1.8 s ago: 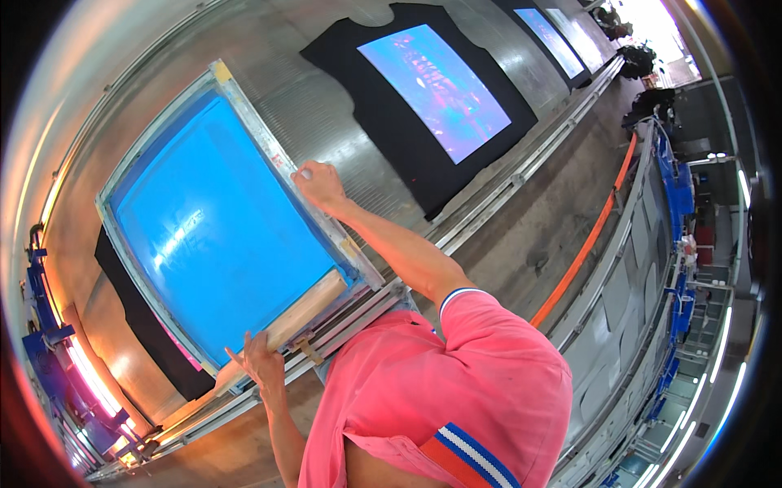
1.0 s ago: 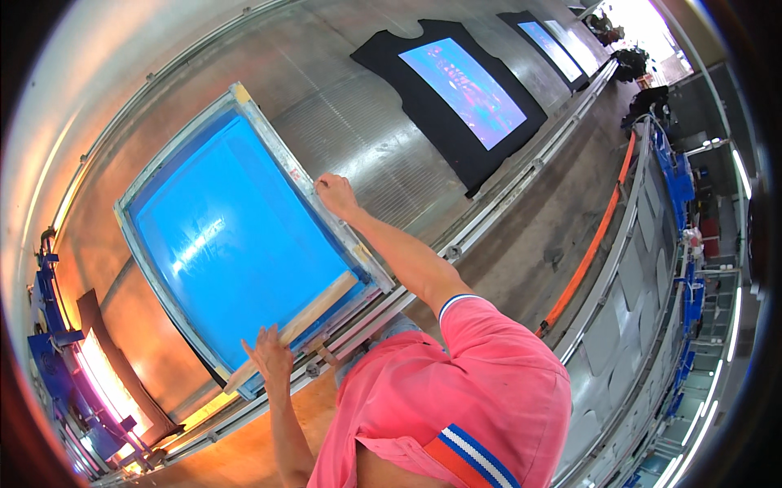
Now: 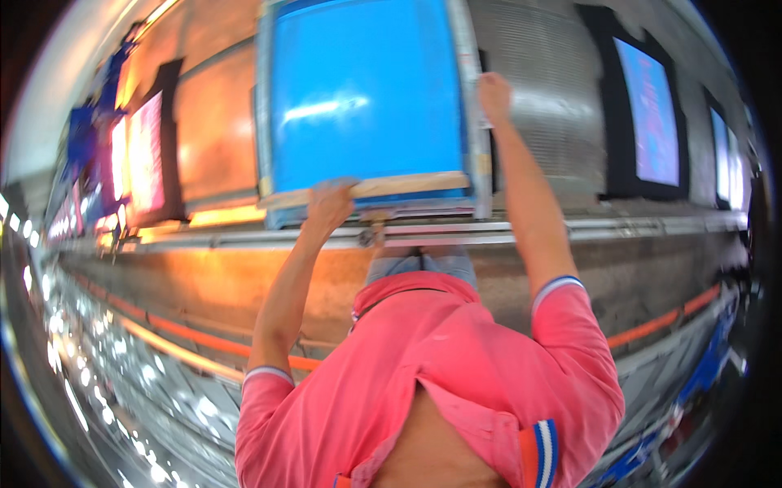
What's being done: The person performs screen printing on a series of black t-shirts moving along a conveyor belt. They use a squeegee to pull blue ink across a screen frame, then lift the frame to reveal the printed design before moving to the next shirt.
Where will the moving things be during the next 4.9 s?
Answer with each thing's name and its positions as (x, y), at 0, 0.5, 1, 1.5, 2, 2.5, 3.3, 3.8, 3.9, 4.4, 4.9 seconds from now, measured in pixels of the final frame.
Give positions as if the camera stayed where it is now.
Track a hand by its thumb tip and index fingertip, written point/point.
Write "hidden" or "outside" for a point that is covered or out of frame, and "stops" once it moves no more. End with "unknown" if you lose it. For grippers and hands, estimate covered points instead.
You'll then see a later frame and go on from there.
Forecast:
wooden squeegee: (364, 189) (366, 181) (364, 116) outside (352, 36) (362, 171) (359, 95) (352, 8) (353, 19) (354, 94) (367, 202)
left hand: (347, 197)/(356, 183) (346, 184)/(350, 181) (346, 122)/(352, 116) (300, 14)/(301, 10) (295, 50)/(304, 43) (306, 179)/(312, 164) (301, 106)/(307, 101) (300, 17)/(298, 13) (299, 19)/(301, 13) (297, 107)/(305, 95) (315, 215)/(319, 200)
right hand: (483, 76)/(480, 78) (485, 68)/(484, 69) (435, 91)/(434, 85) outside (426, 27)/(422, 22) (449, 168)/(440, 158) (439, 87)/(436, 81) outside outside (437, 88)/(430, 76) (450, 203)/(444, 192)

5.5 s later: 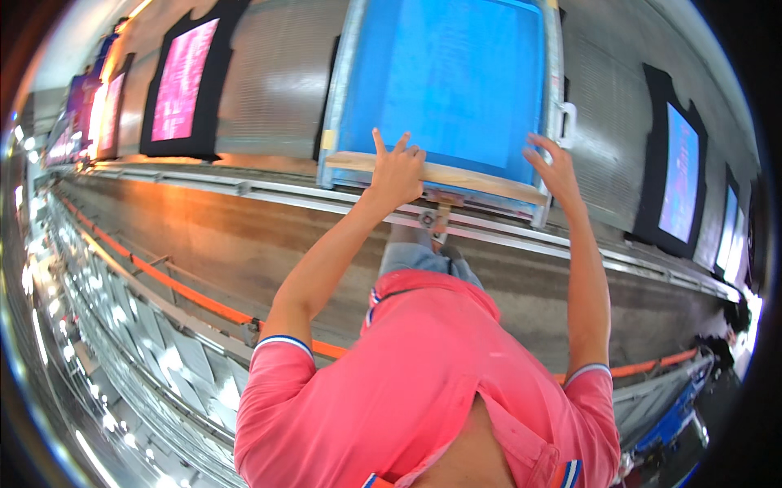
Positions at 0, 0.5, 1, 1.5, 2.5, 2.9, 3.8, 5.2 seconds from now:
blue printing screen with metal frame: (446, 85) (446, 85) (444, 82) (453, 85) (452, 82) (437, 69) (222, 63) (210, 71)
wooden squeegee: (437, 176) (436, 173) (432, 157) outside (432, 184) (406, 188) (195, 158) (186, 155)
left hand: (417, 175)/(417, 156) (416, 173)/(423, 166) (406, 155)/(407, 149) outside (416, 187)/(430, 167) (392, 192)/(403, 175) (175, 163)/(184, 150) (170, 157)/(177, 149)
right hand: (525, 153)/(532, 137) (562, 126)/(563, 123) (564, 113)/(571, 115) (569, 119)/(569, 118) (568, 103)/(568, 104) (573, 88)/(572, 91) (262, 58)/(275, 56) (251, 70)/(258, 67)

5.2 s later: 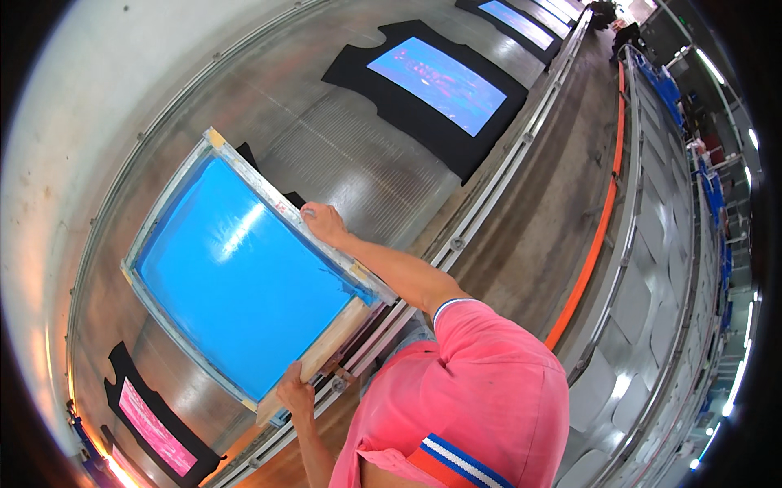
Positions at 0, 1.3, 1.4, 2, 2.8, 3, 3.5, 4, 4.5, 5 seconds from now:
blue printing screen with metal frame: (244, 271) (244, 285) (244, 285) (244, 285) (244, 285) (244, 285) (244, 285) (259, 293) stops
wooden squeegee: (315, 359) (289, 373) (287, 375) (290, 381) (289, 380) (287, 379) (302, 359) (313, 349) (310, 348) (284, 324)
left hand: (298, 381)/(299, 365) (297, 372)/(289, 366) (296, 372)/(288, 367) (294, 371)/(287, 375) (293, 381)/(282, 377) (291, 380)/(281, 376) (309, 368)/(291, 360) (301, 367)/(296, 352) (293, 367)/(295, 359) (264, 343)/(263, 334)
right hand: (304, 215)/(303, 212) (459, 169)/(460, 167) (468, 167)/(469, 166) (482, 177)/(485, 176) (482, 177)/(485, 178) (482, 175)/(484, 175) (475, 154)/(477, 156) (317, 207)/(315, 195) (315, 208)/(310, 204) (298, 266)/(293, 250)

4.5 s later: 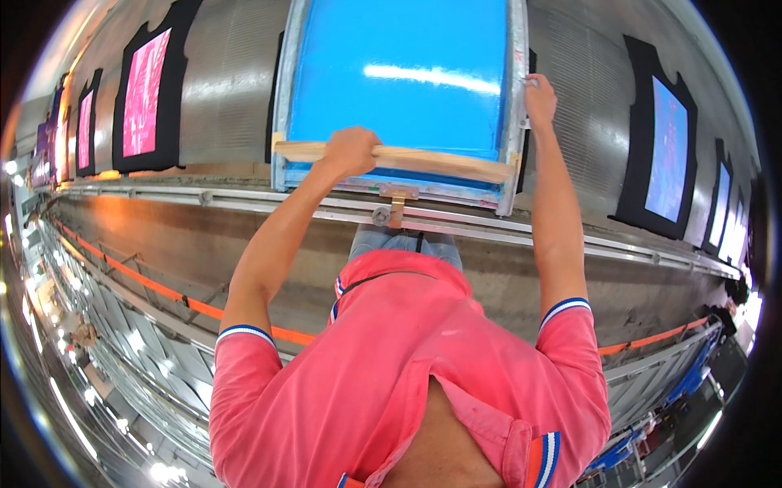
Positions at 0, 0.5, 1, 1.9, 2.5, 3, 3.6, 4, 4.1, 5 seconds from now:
wooden squeegee: (396, 159) (396, 116) outside (416, 4) (398, 166) (405, 90) outside outside (410, 29) (394, 164)
left hand: (362, 156)/(370, 152) (361, 110)/(365, 103) outside (337, 4)/outside (318, 158)/(333, 144) (319, 90)/(332, 81) outside outside (323, 28)/(339, 19) (327, 168)/(327, 148)
right hand: (529, 85)/(526, 77) (481, 99)/(485, 84) outside (498, 20)/(492, 14) (483, 176)/(478, 168) (492, 104)/(486, 100) outside (497, 16)/(489, 10) (495, 48)/(487, 39) (478, 140)/(494, 116)

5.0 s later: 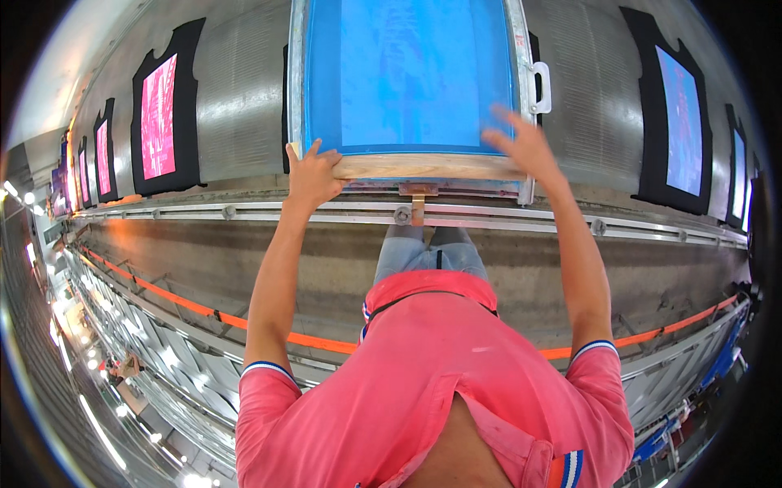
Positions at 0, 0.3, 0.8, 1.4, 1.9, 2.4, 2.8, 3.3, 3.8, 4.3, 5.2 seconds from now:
blue printing screen with metal frame: (409, 67) (409, 67) (394, 61) (237, 80) (198, 98) (196, 104) (195, 105) (199, 103) (204, 108) (200, 109) (197, 117)
wooden squeegee: (409, 166) (408, 170) (386, 174) (233, 172) (191, 180) (186, 179) (185, 177) (188, 177) (183, 178) (189, 166) (184, 52)
left hand: (342, 175)/(341, 156) (373, 177)/(380, 153) (344, 180)/(358, 162) (212, 179)/(217, 166) (168, 190)/(173, 177) (169, 183)/(173, 174) (172, 183)/(173, 173) (171, 183)/(175, 172) (170, 181)/(176, 175) (177, 170)/(182, 165) (162, 70)/(167, 63)
right hand: (490, 133)/(503, 107) (525, 65)/(542, 59) (531, 37)/(541, 51) (306, 37)/(331, 39) (222, 86)/(232, 87) (227, 89)/(234, 85) (226, 89)/(231, 87) (230, 87)/(233, 86) (239, 83)/(245, 80) (228, 84)/(239, 79) (211, 35)/(211, 31)

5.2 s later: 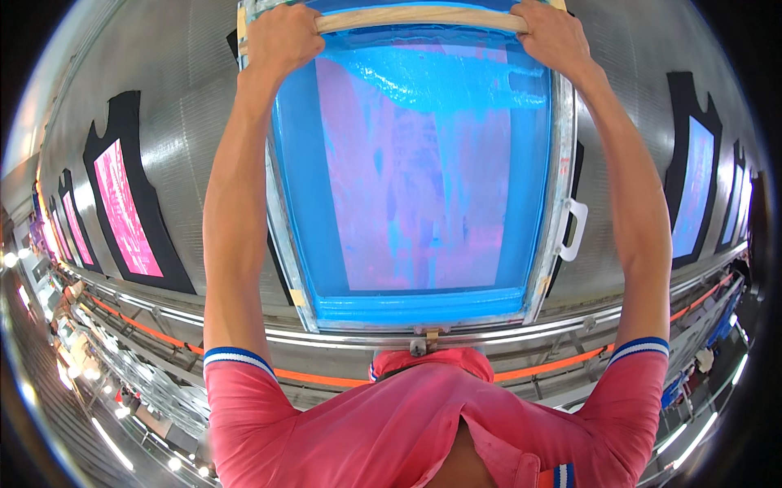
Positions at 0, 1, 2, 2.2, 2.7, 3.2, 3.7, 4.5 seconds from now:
blue printing screen with metal frame: (415, 165) (415, 165) (415, 165) (415, 165) (415, 165) (415, 165) (415, 165) (369, 162)
wooden squeegee: (413, 16) (421, 303) (408, 17) (415, 50) (418, 261) (410, 286) (419, 294) (368, 306)
left hand: (306, 35)/(319, 22) (347, 303)/(354, 291) (303, 27)/(313, 14) (304, 68)/(320, 48) (330, 265)/(345, 245) (344, 299)/(348, 288) (386, 301)/(389, 288) (331, 308)/(339, 296)
right hand: (530, 32)/(514, 17) (503, 304)/(496, 293) (525, 21)/(526, 15) (529, 65)/(525, 54) (509, 263)/(506, 252) (484, 308)/(492, 276) (566, 173)/(567, 158) (565, 179)/(569, 169)

